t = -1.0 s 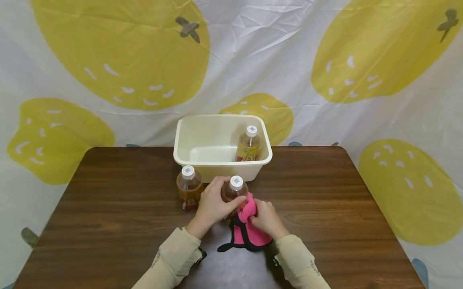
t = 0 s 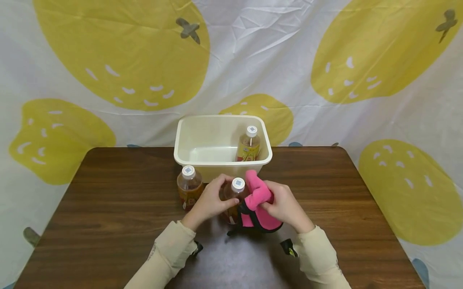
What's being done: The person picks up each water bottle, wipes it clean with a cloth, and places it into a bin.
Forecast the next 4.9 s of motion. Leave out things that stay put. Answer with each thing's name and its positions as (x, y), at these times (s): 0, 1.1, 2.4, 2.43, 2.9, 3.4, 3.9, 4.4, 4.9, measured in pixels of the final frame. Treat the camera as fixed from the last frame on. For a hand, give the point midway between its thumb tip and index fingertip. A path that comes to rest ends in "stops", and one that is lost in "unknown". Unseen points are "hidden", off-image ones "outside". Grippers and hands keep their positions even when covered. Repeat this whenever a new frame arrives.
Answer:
pink cloth with black trim: (258, 206) (253, 204) (252, 212) (252, 210) (252, 204) (250, 227) (253, 215) (251, 202) (251, 215)
right hand: (260, 195) (254, 191) (254, 199) (254, 197) (254, 194) (253, 211) (254, 202) (252, 190) (256, 204)

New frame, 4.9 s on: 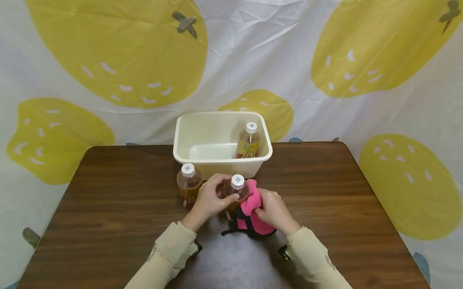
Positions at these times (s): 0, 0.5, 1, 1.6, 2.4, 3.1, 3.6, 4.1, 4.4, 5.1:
pink cloth with black trim: (252, 212) (251, 224) (254, 204) (261, 203) (292, 217) (293, 224) stops
right hand: (257, 201) (255, 208) (255, 192) (263, 193) (294, 208) (287, 212) (282, 211) (283, 208) (283, 207) (280, 176)

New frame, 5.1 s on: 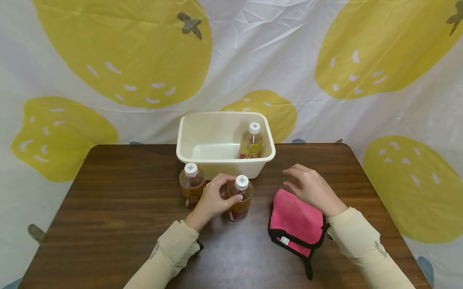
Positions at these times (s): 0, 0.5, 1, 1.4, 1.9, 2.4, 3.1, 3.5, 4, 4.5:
amber drink bottle with white cap: (239, 199) (239, 199) (239, 200) (240, 199) (240, 200) (231, 179) (216, 120) (220, 130) (219, 140) (226, 143)
left hand: (242, 186) (242, 186) (242, 186) (242, 186) (242, 185) (234, 165) (220, 111) (223, 122) (224, 130) (228, 135)
right hand: (283, 177) (271, 160) stops

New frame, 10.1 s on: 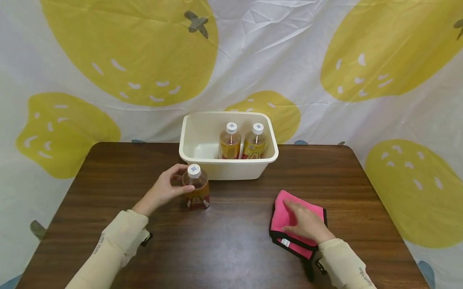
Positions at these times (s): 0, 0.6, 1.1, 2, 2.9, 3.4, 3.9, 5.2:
pink cloth with black trim: (297, 223) (297, 224) (296, 225) (276, 219) (219, 195) (211, 192) (210, 193) (214, 215)
right hand: (283, 211) (282, 212) (280, 212) (274, 202) (221, 179) (213, 176) (215, 178) (218, 194)

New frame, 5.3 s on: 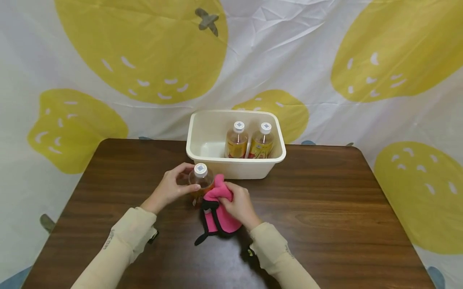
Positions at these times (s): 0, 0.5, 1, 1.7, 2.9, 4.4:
pink cloth with black trim: (219, 209) (215, 190) (220, 212) (220, 200) (219, 217) (223, 195)
right hand: (223, 188) (219, 175) (224, 193) (223, 183) (225, 199) (223, 179)

